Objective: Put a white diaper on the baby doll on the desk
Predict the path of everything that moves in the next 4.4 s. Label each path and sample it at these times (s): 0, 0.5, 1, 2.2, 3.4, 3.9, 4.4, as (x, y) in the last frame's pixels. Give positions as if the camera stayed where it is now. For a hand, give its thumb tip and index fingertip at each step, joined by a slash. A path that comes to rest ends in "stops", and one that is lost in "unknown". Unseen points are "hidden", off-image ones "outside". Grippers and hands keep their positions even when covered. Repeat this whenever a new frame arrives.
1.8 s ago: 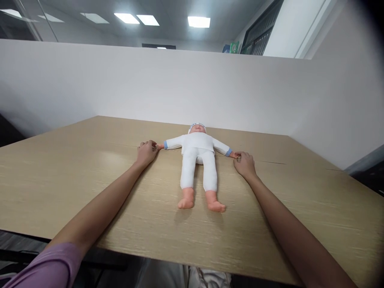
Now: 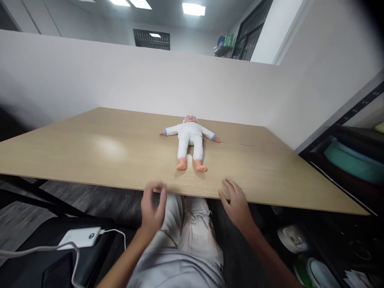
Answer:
baby doll in white outfit: (190, 134) (190, 134) (190, 134) (190, 134) (185, 123) (190, 127) (190, 128)
white diaper: (197, 230) (197, 223) (194, 220) (190, 219) (191, 196) (190, 161) (189, 158)
left hand: (163, 190)/(168, 186) (205, 219)/(200, 223) (193, 260)/(188, 227) (166, 218)/(170, 211) (200, 137)/(204, 134) (199, 121)/(201, 118) (197, 125)/(200, 122)
right hand: (221, 192)/(221, 180) (204, 220)/(205, 221) (209, 263)/(211, 242) (180, 193)/(181, 175) (181, 174)/(179, 162) (181, 143)/(182, 136) unknown

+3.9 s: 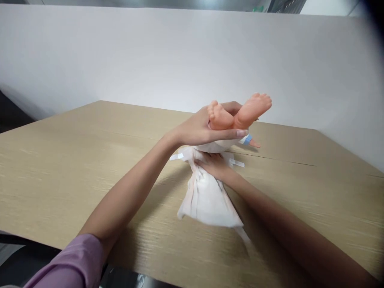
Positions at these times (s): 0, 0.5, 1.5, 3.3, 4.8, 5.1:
baby doll in white outfit: (217, 140) (217, 145) (211, 148) (210, 158) stops
white diaper: (207, 184) (207, 182) (209, 177) (209, 165) (210, 178) (213, 179)
left hand: (247, 136)/(248, 127) (243, 145)/(246, 135) (178, 195)/(195, 180) (202, 142)/(200, 151) (235, 177)/(230, 152) (230, 171)/(229, 146)

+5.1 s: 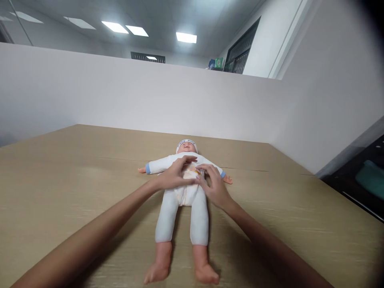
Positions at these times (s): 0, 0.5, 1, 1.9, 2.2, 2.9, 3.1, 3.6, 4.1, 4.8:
left hand: (199, 181)/(198, 161) (159, 181)/(157, 179) (156, 174)/(148, 181) (172, 163)/(171, 167) (175, 171)/(171, 170) (182, 206)/(170, 207) (183, 203)/(172, 207) (180, 202)/(178, 201) (178, 201)/(172, 199) (180, 196)/(181, 193)
right hand: (198, 176)/(197, 169) (197, 178)/(193, 169) (167, 178)/(171, 173) (177, 166)/(180, 175) (183, 167)/(183, 167) (193, 202)/(195, 205) (189, 206)/(191, 207) (187, 212)/(188, 203) (190, 202)/(196, 195) (192, 197)/(193, 199)

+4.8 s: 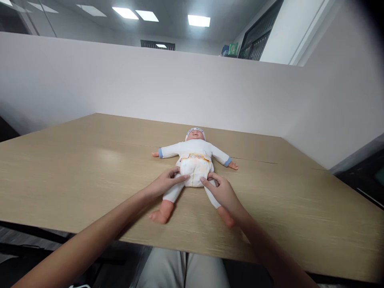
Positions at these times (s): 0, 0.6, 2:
left hand: (191, 175)/(191, 174) (190, 173)/(190, 176) (174, 155)/(168, 147)
right hand: (201, 177)/(201, 180) (202, 178)/(202, 183) (217, 160)/(219, 153)

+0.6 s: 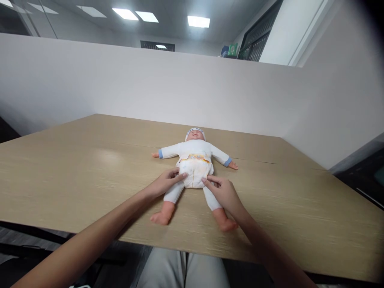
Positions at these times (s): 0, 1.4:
left hand: (190, 174)/(190, 177) (174, 155)/(168, 148)
right hand: (202, 178)/(202, 183) (217, 160)/(219, 153)

